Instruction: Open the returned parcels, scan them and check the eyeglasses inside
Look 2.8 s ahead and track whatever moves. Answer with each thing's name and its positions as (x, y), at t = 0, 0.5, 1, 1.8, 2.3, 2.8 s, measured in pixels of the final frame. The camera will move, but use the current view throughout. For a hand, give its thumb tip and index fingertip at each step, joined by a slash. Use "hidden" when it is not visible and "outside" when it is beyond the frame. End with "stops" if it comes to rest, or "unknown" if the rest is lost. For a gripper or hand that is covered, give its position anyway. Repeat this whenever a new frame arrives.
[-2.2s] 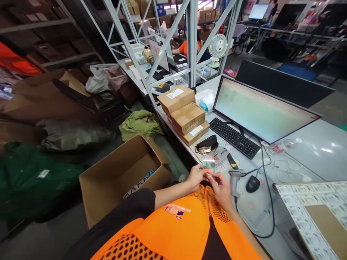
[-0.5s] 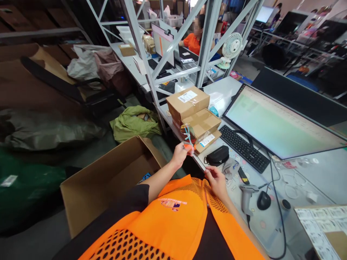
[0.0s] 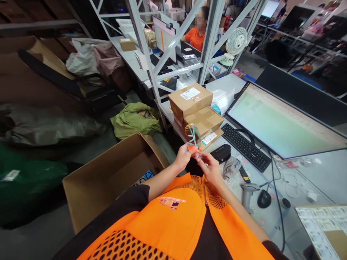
sports sunglasses with colorful frame: (192, 136) (189, 141) (204, 155) (223, 162) (266, 184) outside
left hand: (198, 149)/(196, 150) (201, 155)/(195, 156) (197, 152)/(195, 147) (219, 160)/(215, 161) (263, 181)/(254, 178) (283, 236)/(275, 231)
right hand: (198, 159)/(197, 153) (198, 163)/(198, 161) (215, 169)/(211, 170) (232, 171)/(231, 174) (277, 195)/(269, 190) outside

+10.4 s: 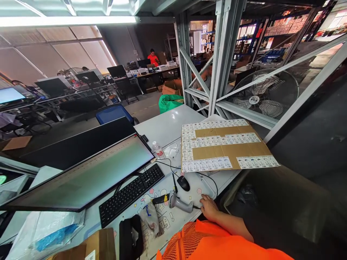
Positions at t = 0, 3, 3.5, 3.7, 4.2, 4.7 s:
black zippered glasses case: (131, 237) (131, 237) (131, 238) (136, 235) (142, 233) (141, 240)
right hand: (203, 207)/(199, 203) (204, 206)/(203, 204) (204, 206)/(204, 203) (203, 206)/(203, 203) (179, 209)/(180, 205) (136, 257)/(130, 246)

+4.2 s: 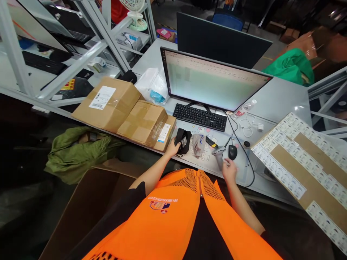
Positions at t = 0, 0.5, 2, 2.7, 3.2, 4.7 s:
black zippered glasses case: (183, 141) (183, 144) (189, 148) (186, 147) (187, 147) (183, 148)
left hand: (179, 143)/(176, 137) (176, 149)/(175, 142) (183, 153)/(182, 147) (180, 151)/(179, 146) (185, 154)/(179, 145) (177, 152)/(175, 143)
right hand: (224, 162)/(223, 159) (186, 151)/(185, 143) (189, 162)/(188, 150) (188, 157)/(187, 149) (188, 155)/(194, 141) (191, 147)/(194, 141)

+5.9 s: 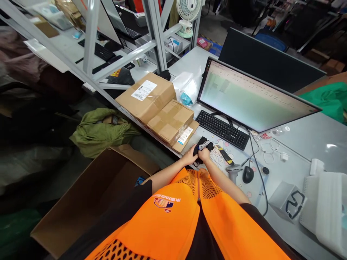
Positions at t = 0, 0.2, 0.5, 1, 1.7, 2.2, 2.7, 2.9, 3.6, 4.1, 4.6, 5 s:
medium taped cardboard parcel: (171, 121) (171, 121) (171, 121) (172, 122) (174, 122) (214, 153) (233, 172) (226, 172) (228, 170) (210, 159) (207, 157) (209, 158)
gray barcode scanner: (233, 173) (233, 173) (233, 173) (233, 173) (236, 173) (239, 173) (246, 171) (255, 174) (275, 146) (242, 164) (246, 164) (249, 164)
left hand: (198, 155)/(199, 145) (184, 147)/(187, 142) (154, 125)/(146, 125) unknown

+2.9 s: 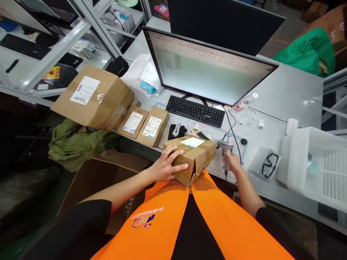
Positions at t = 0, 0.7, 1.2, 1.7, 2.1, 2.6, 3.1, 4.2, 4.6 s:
medium taped cardboard parcel: (190, 157) (190, 155) (169, 149) (167, 148) (169, 148) (177, 150) (189, 153) (183, 155) (183, 160)
gray barcode scanner: (225, 150) (225, 122) (213, 144) (215, 143) (216, 143) stops
yellow and black utility knife: (201, 134) (201, 134) (201, 134) (201, 134) (201, 134) (201, 131) (213, 137) (200, 131) (209, 132)
left hand: (179, 174)/(186, 167) (175, 171)/(184, 159) (159, 166)/(140, 144) (158, 166)/(137, 145) (159, 166)/(139, 146) (165, 170)/(148, 147) (178, 168)/(167, 144) (174, 163)/(171, 155) (178, 168)/(176, 172)
right hand: (223, 151)/(222, 153) (223, 128)/(223, 133) (211, 150)/(218, 146) (209, 126)/(211, 121) (203, 124)/(206, 121) (200, 135)/(202, 132) (206, 143)/(206, 134) (199, 133)/(200, 129) (192, 148)/(189, 145)

